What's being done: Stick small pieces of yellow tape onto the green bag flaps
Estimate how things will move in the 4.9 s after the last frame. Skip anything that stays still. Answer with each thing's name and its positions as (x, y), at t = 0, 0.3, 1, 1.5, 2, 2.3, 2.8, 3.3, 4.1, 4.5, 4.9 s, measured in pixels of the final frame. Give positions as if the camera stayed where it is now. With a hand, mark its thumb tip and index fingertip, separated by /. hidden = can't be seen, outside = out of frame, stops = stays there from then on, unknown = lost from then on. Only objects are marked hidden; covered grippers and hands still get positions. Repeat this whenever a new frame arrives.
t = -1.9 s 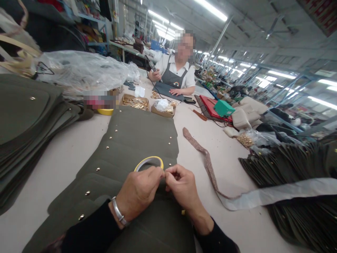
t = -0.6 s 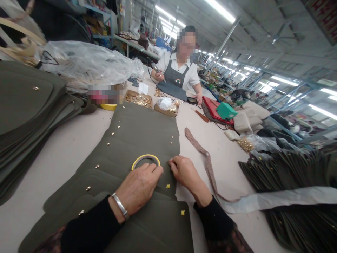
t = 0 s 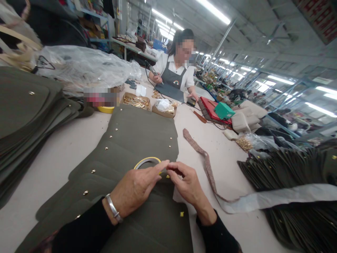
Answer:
yellow tape roll: (147, 169) (148, 170) (149, 168) (145, 167) (143, 167) (142, 168) (142, 168) (157, 155) (155, 151) (152, 152) (151, 153)
small yellow tape piece: hidden hidden hidden hidden hidden hidden hidden hidden (169, 157) (173, 151) (170, 152)
left hand: (158, 177)/(166, 164) (158, 177)/(164, 163) (159, 179)/(160, 183) (152, 179)/(156, 182) (149, 178)/(155, 181) (150, 178)/(155, 181) (154, 176)/(157, 178) (166, 162)/(172, 147) (164, 158)/(165, 163) (162, 160)/(162, 164) (156, 163)/(160, 167)
right hand: (170, 172)/(165, 168) (166, 175)/(160, 177) (171, 164)/(172, 168) (172, 164)/(169, 168) (173, 161)/(172, 156) (170, 165)/(168, 168) (172, 168)/(169, 173) (173, 163)/(169, 158) (171, 160)/(169, 161) (175, 151)/(175, 155) (173, 153)/(171, 156)

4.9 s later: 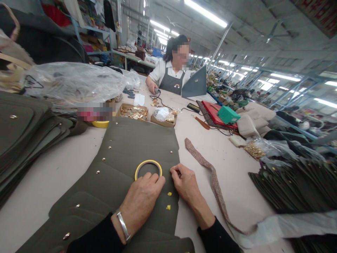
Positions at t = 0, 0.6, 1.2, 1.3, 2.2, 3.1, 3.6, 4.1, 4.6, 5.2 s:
yellow tape roll: (148, 173) (147, 175) (145, 175) (149, 174) (149, 175) (149, 174) (146, 168) (145, 166) (148, 170) (150, 174)
small yellow tape piece: (171, 170) (171, 169) (171, 184) (171, 186) hidden (173, 187) (173, 187) (173, 187) hidden hidden
small yellow tape piece: hidden hidden hidden hidden (164, 179) (171, 171) (171, 170) (172, 178) (172, 187) hidden
left hand: (155, 186)/(159, 190) (154, 187)/(160, 190) (159, 183)/(161, 186) (161, 183)/(164, 183) (161, 182)/(163, 185) (156, 186)/(161, 190) (156, 180)/(158, 182) (155, 176)/(157, 180) (157, 180)/(162, 179) (160, 182)/(166, 167)
right hand: (174, 171)/(172, 175) (177, 168)/(175, 168) (174, 180)/(171, 184) (175, 184)/(172, 186) (170, 183)/(166, 186) (174, 170)/(171, 173) (174, 172)/(171, 173) (174, 171)/(172, 173) (176, 184)/(172, 188) (169, 180)/(163, 183)

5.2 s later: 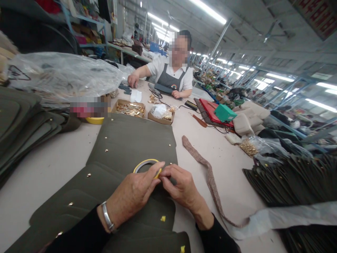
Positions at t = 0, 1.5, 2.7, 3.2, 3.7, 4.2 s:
small yellow tape piece: hidden (168, 164) (169, 179) (169, 180) stops
small yellow tape piece: hidden hidden hidden hidden (160, 171) (172, 164)
left hand: (157, 179)/(163, 164) (154, 184)/(158, 188) (158, 180)/(162, 180) (158, 178)/(162, 166) (156, 176)/(158, 181) (153, 183)/(157, 187)
right hand: (165, 177)/(160, 180) (171, 163)/(169, 165) (171, 176)/(168, 179) (165, 175)/(160, 178) (165, 172)/(163, 175) (174, 163)/(173, 166)

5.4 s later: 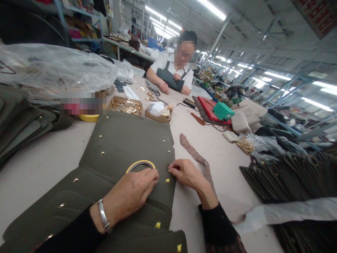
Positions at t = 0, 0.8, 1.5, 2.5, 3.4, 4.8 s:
yellow tape roll: (141, 173) (144, 168) (142, 166) (136, 164) (138, 164) (142, 167)
small yellow tape piece: hidden hidden (169, 158) (165, 157) (164, 178) (164, 178)
left hand: (154, 180)/(156, 184) (155, 175)/(160, 164) (153, 173)/(155, 177) (149, 172)/(152, 175) (150, 169)/(155, 154) (152, 171)/(153, 171)
right hand: (171, 170)/(169, 173) (162, 173)/(158, 177) (172, 156)/(172, 159) (171, 159)/(167, 160) (167, 169)/(164, 171) (162, 171)/(158, 173)

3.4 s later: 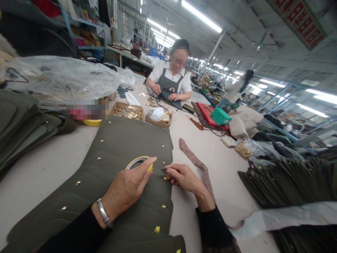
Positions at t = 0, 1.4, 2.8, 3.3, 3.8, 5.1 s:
yellow tape roll: (140, 168) (143, 171) (137, 170) hidden hidden (150, 159)
small yellow tape piece: hidden (156, 172) (162, 180) stops
left hand: (151, 173)/(156, 159) (153, 175)/(153, 175) (145, 178)/(148, 183) unknown
right hand: (167, 173)/(164, 175) (162, 175)/(158, 177) (169, 161)/(166, 161) unknown

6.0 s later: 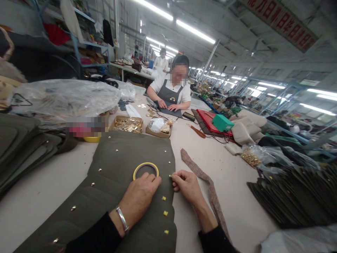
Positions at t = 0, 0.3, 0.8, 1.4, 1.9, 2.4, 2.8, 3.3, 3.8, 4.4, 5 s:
yellow tape roll: (146, 175) (146, 175) (144, 176) (143, 181) (136, 189) (150, 175) (150, 179) (145, 175) (141, 175) (139, 177) (137, 173)
small yellow tape piece: (171, 176) (168, 176) (167, 176) hidden hidden (165, 199) stops
small yellow tape piece: hidden hidden hidden hidden hidden hidden hidden (162, 180) (169, 182) (168, 182) (166, 181)
left hand: (153, 185)/(157, 188) (152, 185)/(156, 189) (151, 185)/(156, 189) (151, 190)/(154, 195) (149, 199)/(151, 203) (158, 182)/(165, 175) (160, 186)/(166, 170) (157, 184)/(158, 191) (148, 185)/(152, 189) (147, 186)/(151, 191) (148, 181)/(148, 185)
right hand: (173, 175)/(173, 179) (172, 176)/(168, 180) (173, 177)/(170, 178) (169, 183)/(168, 187) (167, 195)/(162, 186) (172, 178)/(167, 177) (168, 184)/(163, 184) (166, 182)/(163, 185) (172, 180)/(171, 186) (172, 180)/(169, 172) (170, 181)/(168, 184)

